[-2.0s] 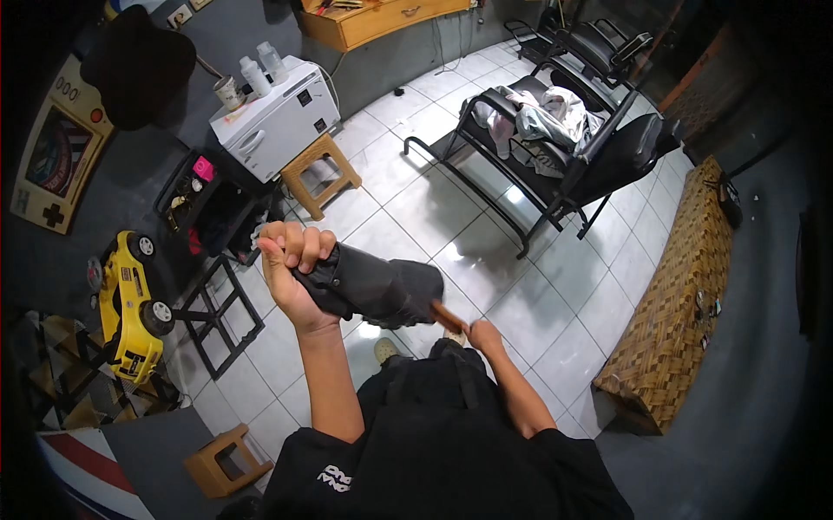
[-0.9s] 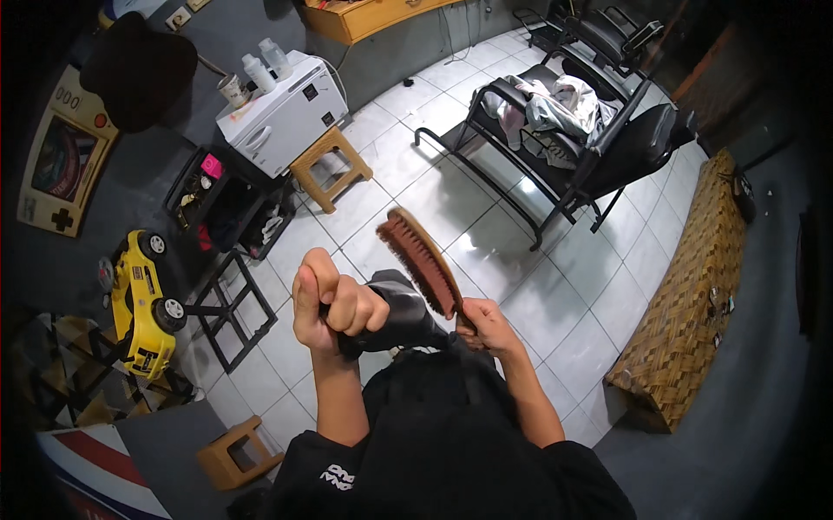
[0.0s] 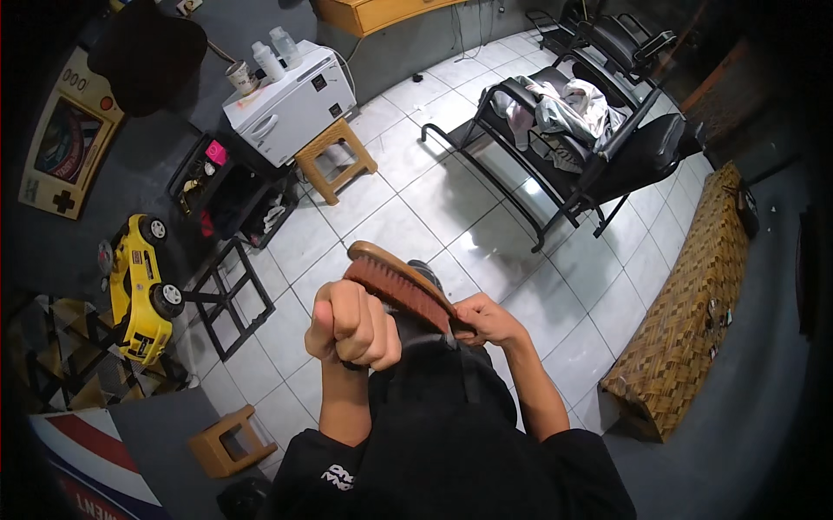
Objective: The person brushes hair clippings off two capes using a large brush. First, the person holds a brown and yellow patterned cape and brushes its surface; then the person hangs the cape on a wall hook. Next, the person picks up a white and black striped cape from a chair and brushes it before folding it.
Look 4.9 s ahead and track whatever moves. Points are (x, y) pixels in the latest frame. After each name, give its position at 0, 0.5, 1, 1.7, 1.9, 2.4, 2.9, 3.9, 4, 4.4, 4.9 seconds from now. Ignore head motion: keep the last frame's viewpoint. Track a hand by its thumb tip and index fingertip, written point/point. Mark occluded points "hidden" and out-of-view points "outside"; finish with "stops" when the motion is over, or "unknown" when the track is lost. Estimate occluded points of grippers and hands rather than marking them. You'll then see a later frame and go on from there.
black cape: (416, 331) (423, 323) (398, 322) (420, 303) (419, 306) (410, 303) (411, 293) (368, 337) (371, 340) (386, 304) (392, 319)
large wooden brush: (406, 289) (439, 256) (440, 227) (469, 232) (461, 225) (453, 306) (437, 263) (477, 332) (475, 325) (413, 272) (441, 278)
left hand: (309, 299)/(330, 332) (361, 306)/(385, 333) (335, 262)/(362, 285) (407, 309)/(396, 304) (413, 294)/(413, 284) (375, 277)/(388, 262) (368, 302)/(382, 291) (267, 323)/(234, 331) (277, 325)/(242, 331) (363, 298)/(344, 303) (363, 291)/(344, 293)
right hand: (455, 305)/(446, 325) (453, 298)/(463, 301) (439, 327)/(435, 304) (444, 312)/(449, 294) (464, 296)/(469, 279) (469, 330)/(478, 337) (473, 301)/(466, 324) (481, 325)/(495, 331) (487, 329)/(499, 337) (455, 316)/(446, 329) (465, 319)/(463, 335)

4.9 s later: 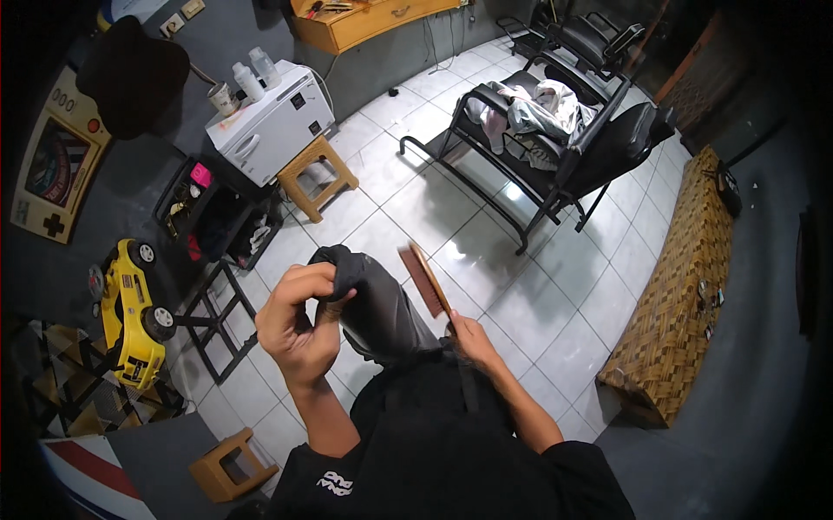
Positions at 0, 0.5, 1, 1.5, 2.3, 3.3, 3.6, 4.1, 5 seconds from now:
black cape: (377, 308) (366, 294) (385, 298) (401, 301) (388, 296) (369, 304) (366, 311) (391, 307) (387, 292)
large wooden brush: (427, 282) (450, 316) (405, 269) (430, 280) (433, 257) (405, 284) (455, 319) (434, 243) (452, 334)
left hand: (348, 284)/(330, 285) (324, 271)/(300, 272) (373, 264)/(360, 251) (391, 268)/(383, 262) (377, 251)/(367, 240) (347, 250)/(333, 243) (346, 262)/(334, 255) (392, 280)/(383, 266) (380, 262)/(371, 261)
right hand: (453, 320)/(454, 336) (464, 323)/(475, 336) (434, 317)/(435, 326) (456, 319)/(457, 339) (454, 311)/(443, 338) (440, 318)/(442, 336) (462, 337)/(476, 342) (410, 326)/(417, 295) (469, 338)/(475, 346)

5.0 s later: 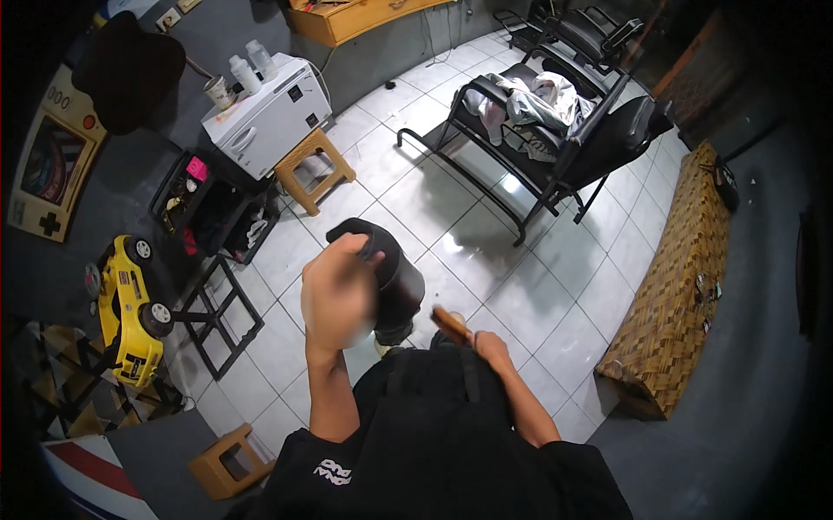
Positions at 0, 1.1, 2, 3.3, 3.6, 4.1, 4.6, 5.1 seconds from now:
black cape: (391, 279) (373, 257) (356, 271) (359, 243) (354, 231) (380, 230) (338, 219) (351, 219)
large wooden brush: (452, 325) (420, 253) (391, 258) (423, 258) (423, 246) (453, 241) (447, 314) (403, 218)
left hand: (383, 250)/(374, 248) (338, 228)/(361, 212) (332, 243)/(324, 211) (366, 265)/(310, 199) (372, 265)/(293, 196) (394, 277)/(311, 193) (356, 264)/(243, 206) (376, 281)/(254, 210)
right hand: (469, 328)/(475, 337) (451, 291)/(443, 313) (430, 303)/(427, 317) (451, 299)/(446, 321) (456, 289)/(453, 304) (475, 292)/(462, 318) (462, 324)/(471, 333) (442, 303)/(434, 318)

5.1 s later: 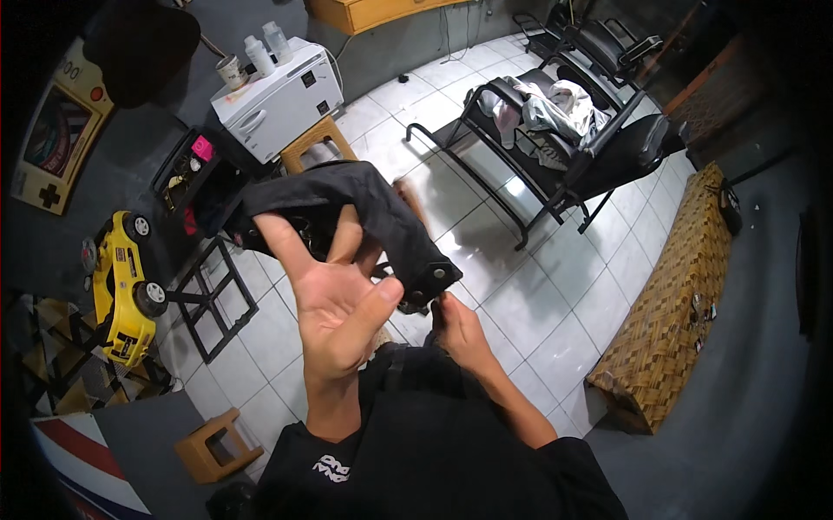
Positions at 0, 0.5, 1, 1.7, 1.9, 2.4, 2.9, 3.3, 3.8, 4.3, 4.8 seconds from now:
black cape: (371, 214) (356, 207) (348, 204) (369, 205) (373, 203) (361, 217) (368, 239) (390, 262) (397, 261) (399, 258) (403, 273)
large wooden brush: (414, 214) (439, 264) (439, 325) (444, 325) (432, 256) (441, 318) (403, 246) (438, 301) (422, 267) (425, 240) (454, 314)
left hand: (393, 282)/(266, 196) (373, 284)/(251, 205) (352, 318)/(239, 203) (331, 327)/(253, 187) (330, 302)/(258, 187) (315, 323)/(242, 193) (400, 263)/(326, 193) (376, 254)/(325, 190) (376, 247)/(359, 198) (399, 255)/(382, 202) (392, 285)/(398, 239)
right hand: (447, 304)/(437, 319) (455, 303)/(447, 321) (453, 322)/(461, 335) (451, 321)/(457, 331) (454, 291)/(451, 310) (453, 317)/(459, 326) (439, 299)/(429, 313) (452, 318)/(454, 329) (443, 305)/(444, 312) (454, 296)/(440, 317) (461, 319)/(469, 332)

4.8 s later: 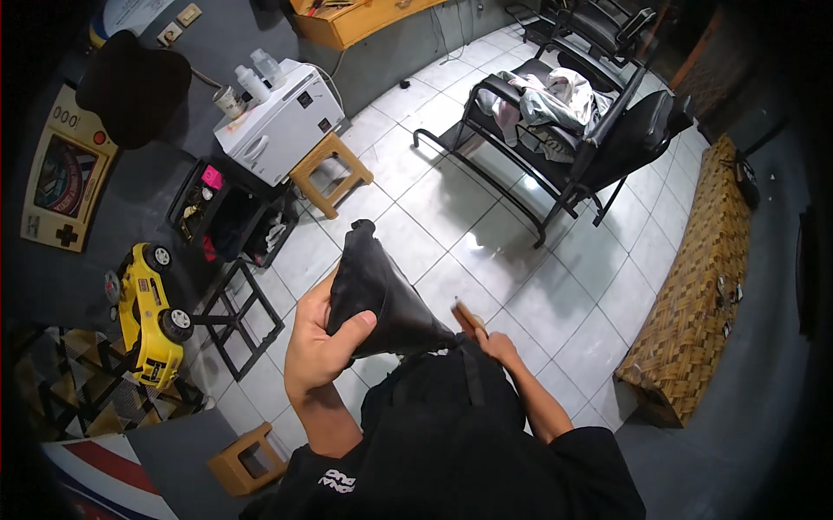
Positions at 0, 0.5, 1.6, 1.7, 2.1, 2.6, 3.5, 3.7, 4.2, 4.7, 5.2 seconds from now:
black cape: (380, 305) (401, 310) (370, 301) (369, 302) (330, 325) (321, 347) (324, 329) (305, 326) (356, 306) (368, 317) (333, 328)
large wooden brush: (469, 322) (421, 290) (424, 283) (412, 262) (452, 326) (392, 341) (413, 300) (457, 338) (390, 280) (398, 289) (460, 332)
left hand: (369, 319)/(374, 271) (364, 323)/(379, 300) (275, 292)/(285, 296) (282, 305)/(294, 310) (226, 389)/(231, 391) (246, 406)/(249, 406) (247, 339)/(238, 329) (206, 320)/(202, 316) (314, 300)/(309, 293) (324, 317)/(321, 312) (254, 328)/(245, 310)
right hand: (475, 327)/(486, 338) (450, 320)/(455, 325) (454, 313)/(459, 323) (445, 311)/(443, 326) (471, 333)/(482, 337) (449, 323)/(464, 345) (447, 322)/(455, 334) (471, 340)/(485, 350) (435, 313)/(438, 323) (447, 318)/(455, 331) (468, 336)/(485, 342)

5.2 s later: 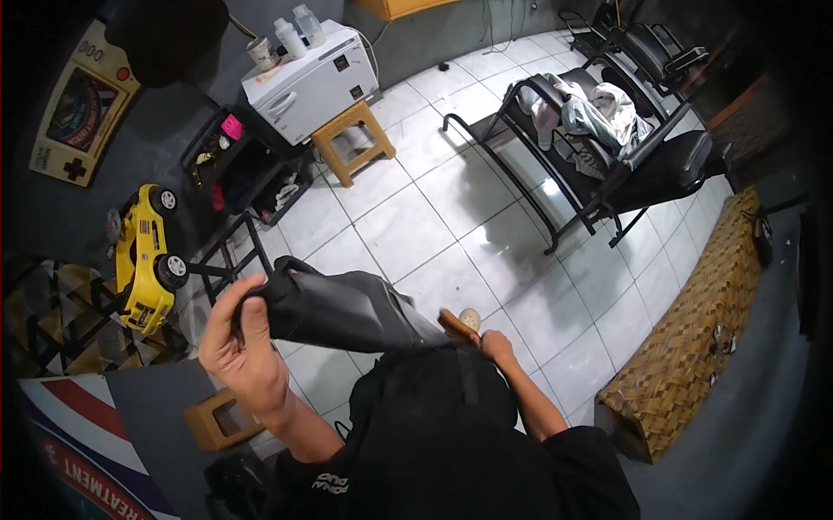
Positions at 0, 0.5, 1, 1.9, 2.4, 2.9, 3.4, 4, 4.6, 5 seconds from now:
black cape: (341, 309) (353, 306) (367, 308) (353, 314) (353, 323) (345, 315) (358, 304) (372, 299) (357, 269) (348, 275)
large wooden brush: (458, 326) (413, 292) (429, 279) (402, 281) (425, 277) (463, 314) (416, 261) (440, 265) (439, 251) (431, 270)
left hand: (254, 296)/(247, 274) (298, 301)/(297, 288) (324, 314)/(342, 305) (307, 301)/(321, 293) (298, 289)/(304, 268) (277, 294)/(265, 260) (321, 298)/(312, 260) (336, 291)/(328, 253) (322, 274)/(303, 230) (304, 280)/(277, 229)
right hand: (466, 332)/(482, 341) (450, 314)/(459, 325) (447, 325)/(446, 347) (445, 307)/(450, 339) (455, 319)/(458, 333) (473, 322)/(484, 336) (444, 320)/(442, 330) (451, 324)/(444, 333) (458, 305)/(454, 325) (452, 304)/(458, 313)

